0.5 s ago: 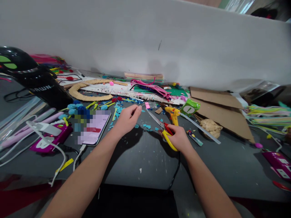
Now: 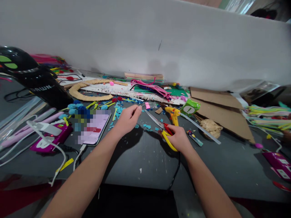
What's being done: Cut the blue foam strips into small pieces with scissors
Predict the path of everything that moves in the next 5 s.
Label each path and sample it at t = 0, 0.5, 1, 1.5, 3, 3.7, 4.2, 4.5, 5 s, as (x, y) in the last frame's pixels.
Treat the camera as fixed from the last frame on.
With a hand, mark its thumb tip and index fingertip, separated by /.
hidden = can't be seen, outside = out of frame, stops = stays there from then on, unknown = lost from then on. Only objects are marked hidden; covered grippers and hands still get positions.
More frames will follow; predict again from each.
scissors with yellow and red handles: (164, 128) (164, 128) (164, 127) (167, 125) (169, 123) stops
short blue foam strip: (143, 110) (142, 110) (140, 110) (133, 120) hidden hidden hidden hidden hidden
short blue foam strip: hidden hidden hidden hidden hidden hidden (153, 124) (152, 124) (149, 119)
left hand: (142, 108)/(138, 117) (141, 107)/(137, 117) (139, 107)/(135, 117) (133, 117)/(129, 123) (157, 127)/(156, 126) (155, 126)/(156, 126) (152, 125)/(155, 124) (153, 124)/(154, 125) (149, 120)/(149, 122)
right hand: (160, 133)/(168, 136) (161, 134)/(168, 136) (162, 134)/(169, 136) (164, 132)/(171, 134) (165, 128)/(170, 130) (166, 128)/(171, 130) (166, 129)/(171, 130) (166, 129)/(170, 130) (165, 130)/(169, 131)

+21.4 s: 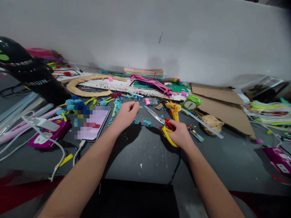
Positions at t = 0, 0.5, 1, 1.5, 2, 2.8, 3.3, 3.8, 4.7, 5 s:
left hand: (140, 103)/(136, 113) (142, 103)/(138, 113) (142, 107)/(138, 113) stops

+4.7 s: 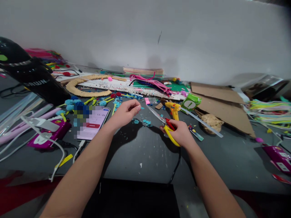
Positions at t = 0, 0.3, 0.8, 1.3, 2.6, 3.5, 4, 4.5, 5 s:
short blue foam strip: (142, 108) (142, 107) (142, 108) (142, 108) (125, 107) hidden hidden hidden hidden
short blue foam strip: hidden hidden hidden hidden hidden (149, 122) (156, 122) (159, 125) (159, 124)
left hand: (142, 108)/(139, 112) (142, 108)/(139, 111) (142, 108)/(139, 111) (142, 108)/(139, 112) (125, 105)/(120, 113) (148, 125)/(146, 124) (154, 119)/(153, 121) (158, 124)/(157, 125) (158, 122)/(158, 123)
right hand: (163, 130)/(170, 131) (162, 131)/(169, 132) (163, 129)/(170, 131) (163, 130)/(170, 132) (162, 125)/(170, 128) (164, 125)/(169, 128) (160, 124)/(169, 128) (159, 123)/(162, 129) (159, 124)/(161, 128)

